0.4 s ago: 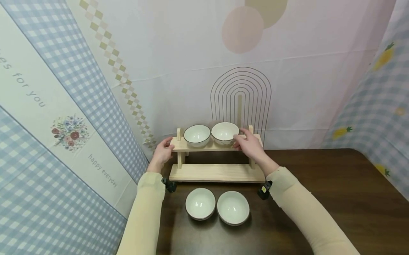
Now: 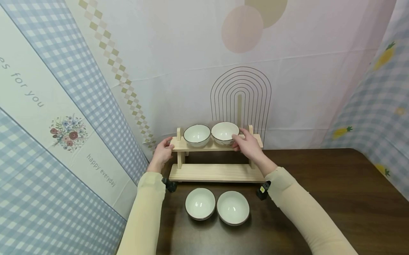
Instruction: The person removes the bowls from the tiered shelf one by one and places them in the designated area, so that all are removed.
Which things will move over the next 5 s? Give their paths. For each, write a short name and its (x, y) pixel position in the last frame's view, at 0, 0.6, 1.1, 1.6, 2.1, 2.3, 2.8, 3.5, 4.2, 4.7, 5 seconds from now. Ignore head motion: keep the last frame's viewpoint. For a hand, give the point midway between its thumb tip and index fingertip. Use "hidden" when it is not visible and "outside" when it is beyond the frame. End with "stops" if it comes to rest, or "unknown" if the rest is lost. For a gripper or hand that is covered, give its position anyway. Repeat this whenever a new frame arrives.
white bowl with thin brown rim: (225, 133) (225, 133) (226, 133) (225, 135) (226, 134) (227, 134) (228, 134) (229, 136) (229, 144) (231, 155) (234, 163)
right hand: (238, 131) (238, 131) (237, 130) (237, 133) (240, 135) (240, 135) (240, 135) (239, 137) (241, 145) (244, 156) (248, 161)

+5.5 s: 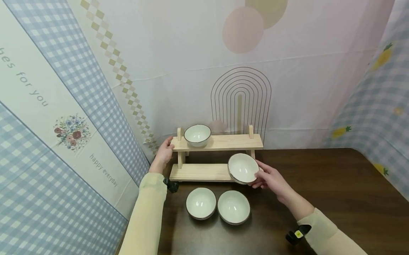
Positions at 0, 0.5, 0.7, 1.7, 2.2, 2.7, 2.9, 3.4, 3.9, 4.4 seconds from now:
white bowl with thin brown rim: (243, 169) (261, 172) (265, 176) (263, 197) (267, 195) (273, 183) (276, 175) (278, 170) (275, 181) (274, 181)
right hand: (256, 166) (270, 172) (274, 175) (276, 192) (276, 191) (276, 183) (276, 178) (275, 175) (275, 182) (276, 183)

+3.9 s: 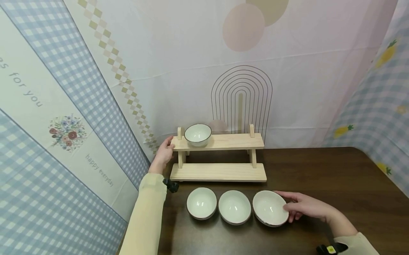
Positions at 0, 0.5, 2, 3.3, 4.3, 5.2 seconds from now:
right hand: (279, 198) (280, 199) (277, 167) (223, 135) (210, 130) (209, 133)

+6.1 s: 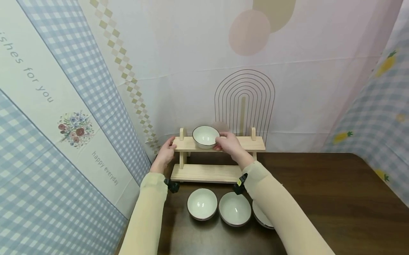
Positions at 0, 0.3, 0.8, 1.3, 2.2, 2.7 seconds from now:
white bowl with dark rim: (206, 137) (215, 139) (232, 146) (249, 155) (292, 186) (304, 213)
right hand: (218, 137) (227, 139) (243, 147) (261, 155) (304, 183) (317, 207)

